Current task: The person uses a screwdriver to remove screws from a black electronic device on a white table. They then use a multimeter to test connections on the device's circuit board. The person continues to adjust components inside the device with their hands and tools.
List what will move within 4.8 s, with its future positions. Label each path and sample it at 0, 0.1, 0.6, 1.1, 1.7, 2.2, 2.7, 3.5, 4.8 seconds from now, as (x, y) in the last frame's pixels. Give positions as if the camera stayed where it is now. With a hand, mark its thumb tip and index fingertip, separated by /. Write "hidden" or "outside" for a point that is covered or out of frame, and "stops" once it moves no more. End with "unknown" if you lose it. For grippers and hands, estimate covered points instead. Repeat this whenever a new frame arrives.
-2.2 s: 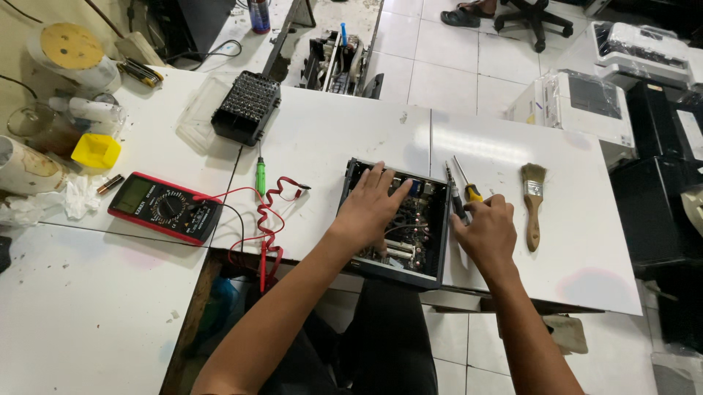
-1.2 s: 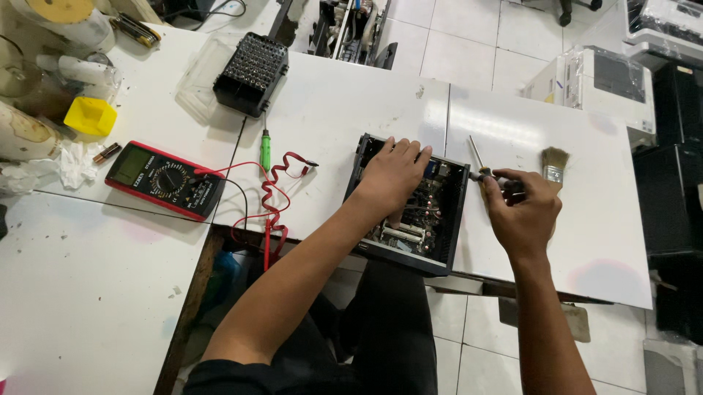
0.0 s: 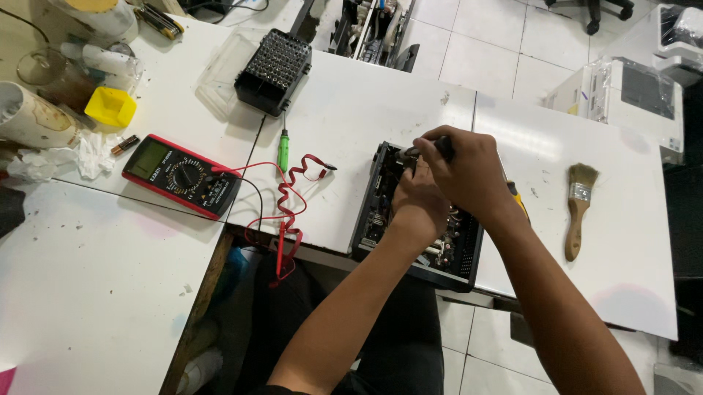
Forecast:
black and gray precision screwdriver: (428, 148) (424, 149) (421, 148) (429, 146) (561, 172) (577, 201) (579, 207) (585, 210) (574, 210)
left hand: (448, 214)/(448, 171) (448, 209)/(449, 176) (441, 199)/(449, 180) (430, 215)/(445, 175) (421, 213)/(448, 155) (433, 228)/(452, 158) (507, 190)/(501, 184) (501, 186)/(501, 175) (494, 183)/(494, 173)
right hand: (418, 142)/(423, 142) (414, 143)/(418, 143) (411, 138)/(412, 139) (422, 139)/(423, 142) (601, 161)/(585, 168) (622, 199)/(606, 201) (627, 206)/(602, 206) (639, 212)/(611, 211) (614, 213)/(598, 213)

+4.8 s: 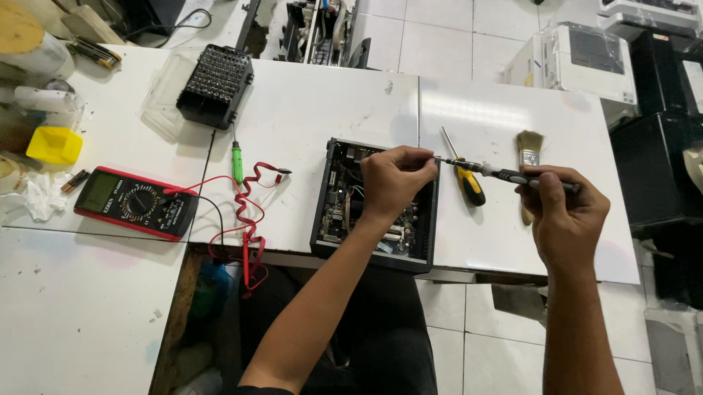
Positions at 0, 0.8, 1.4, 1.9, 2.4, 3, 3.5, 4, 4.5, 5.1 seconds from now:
black and gray precision screwdriver: (510, 176) (511, 174) (513, 178) (501, 179) (484, 178) (491, 173) (496, 173) (484, 177) stops
left hand: (434, 161)/(433, 152) (442, 162)/(436, 150) (442, 155)/(437, 156) (416, 143)/(420, 135) (409, 139)/(415, 138) (410, 140)/(416, 137) (416, 141)/(421, 136) (409, 136)/(416, 132) (410, 138)/(419, 132) (413, 140)/(420, 135)
right hand: (544, 173)/(531, 175) (549, 169)/(534, 172) (550, 173)/(536, 175) (531, 178)/(519, 178) (514, 182)/(501, 179) (528, 174)/(513, 177) (534, 174)/(517, 179) (516, 183)/(500, 180) (524, 182)/(505, 178) (529, 181)/(509, 179)

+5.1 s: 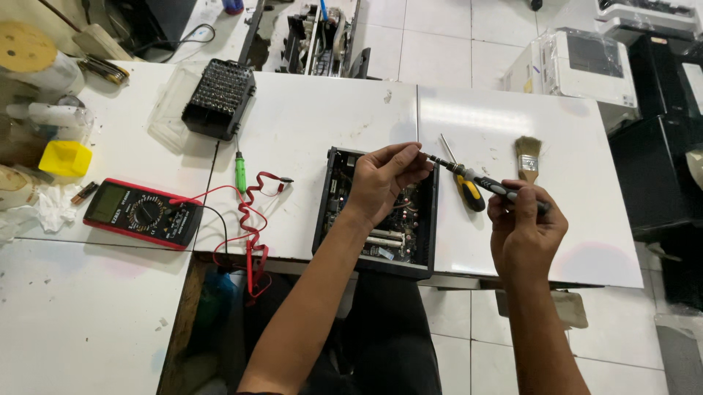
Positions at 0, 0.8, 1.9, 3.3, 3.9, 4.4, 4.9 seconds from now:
black and gray precision screwdriver: (487, 183) (485, 185) (412, 145) (364, 149) (349, 148) (368, 142) (373, 140)
left hand: (411, 149)/(417, 144) (409, 145)/(416, 137) (397, 225)/(422, 161) (412, 225)/(414, 182) (416, 218)/(413, 196) (405, 236)/(411, 178) (407, 225)/(418, 173)
right hand: (524, 187)/(505, 185) (524, 186)/(502, 183) (438, 129)/(427, 138) (352, 144)/(354, 142) (337, 145)/(340, 143) (358, 139)/(359, 139) (370, 131)/(370, 132)

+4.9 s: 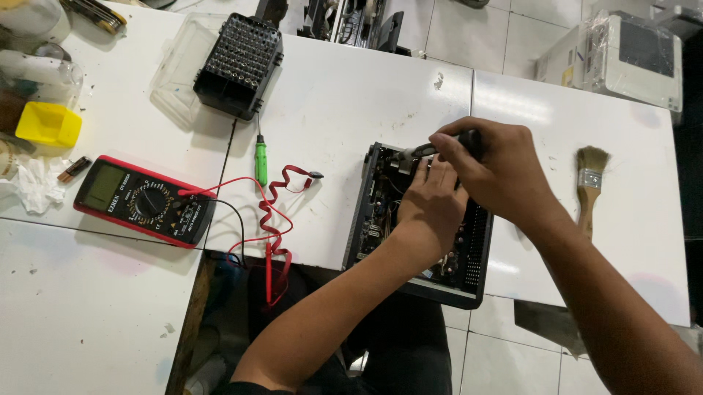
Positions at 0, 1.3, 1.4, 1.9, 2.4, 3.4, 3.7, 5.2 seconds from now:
black and gray precision screwdriver: (437, 147) (588, 175) (587, 174) (567, 183) (542, 185) (553, 180) (552, 178) (558, 176)
left hand: (446, 236)/(467, 179) (467, 159)/(470, 154) (465, 160)/(469, 156) (460, 155)/(459, 152) (448, 147)/(446, 145) (455, 143)/(457, 135) (454, 141)/(457, 136) (431, 156)/(432, 142)
right hand: (437, 136)/(434, 135) (645, 160)/(621, 167) (643, 162)/(619, 169) (595, 181)/(588, 176) (552, 187)/(553, 178) (579, 177)/(570, 174) (581, 174)/(571, 173) (593, 171)/(580, 172)

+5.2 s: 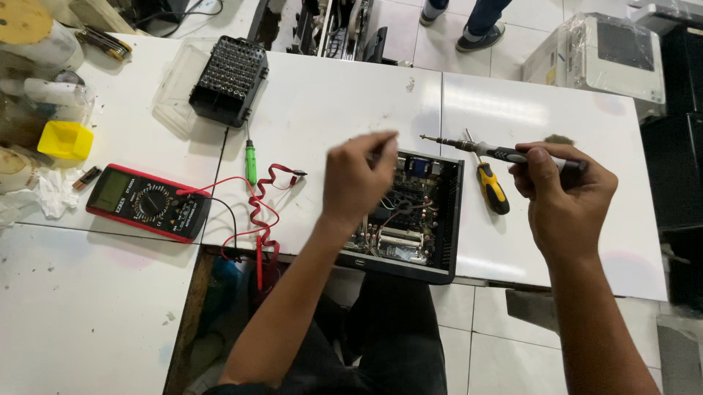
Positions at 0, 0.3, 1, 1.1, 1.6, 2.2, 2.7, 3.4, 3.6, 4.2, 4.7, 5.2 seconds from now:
black and gray precision screwdriver: (505, 155) (465, 147) (409, 150) (406, 148) (399, 146) (395, 142) (389, 138) (388, 135) (383, 138) (375, 135) (365, 142) (367, 144)
left hand: (394, 145)/(396, 134) (430, 294)/(437, 189) (426, 300)/(438, 206) (427, 301)/(438, 207) (427, 300)/(437, 206) (427, 301)/(435, 207) (428, 301)/(436, 209) (427, 299)/(435, 209) (427, 301)/(435, 211) stops
right hand: (533, 147)/(524, 150) (481, 136)/(477, 142) (394, 146)/(398, 147) (390, 145)/(396, 145) (382, 143)/(388, 142) (376, 142)/(383, 141) (367, 138)/(374, 140) (367, 142)/(374, 138) (370, 145)/(373, 141) (371, 147)/(373, 135) (359, 141)/(391, 145) (372, 146)/(381, 139)

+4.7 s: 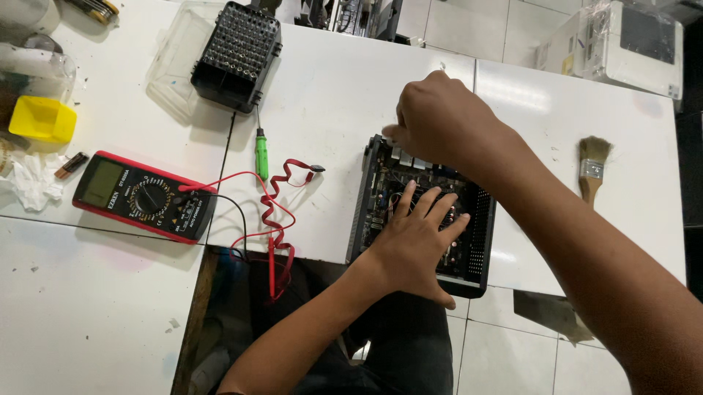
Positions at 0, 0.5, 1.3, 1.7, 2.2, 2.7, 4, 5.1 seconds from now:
black and gray precision screwdriver: (395, 136) (398, 138) (401, 142) (400, 141) (405, 134) (456, 118) (466, 143) hidden
yellow and black screwdriver: (525, 181) (525, 181) (525, 181) (525, 181) (525, 181) (525, 181) (484, 173) (428, 156)
left hand: (452, 310)/(467, 217) (456, 308)/(467, 219) (423, 221)/(413, 193) (402, 201)/(400, 167) (417, 212)/(409, 166) (421, 212)/(404, 167) (458, 240)/(448, 212) (451, 247)/(447, 202)
right hand: (390, 135)/(427, 142) (405, 141)/(416, 134) (407, 155)/(403, 143) (409, 154)/(402, 139) (413, 143)/(407, 137) (459, 135)/(455, 114) (480, 182)/(472, 153) (424, 161)/(423, 149)

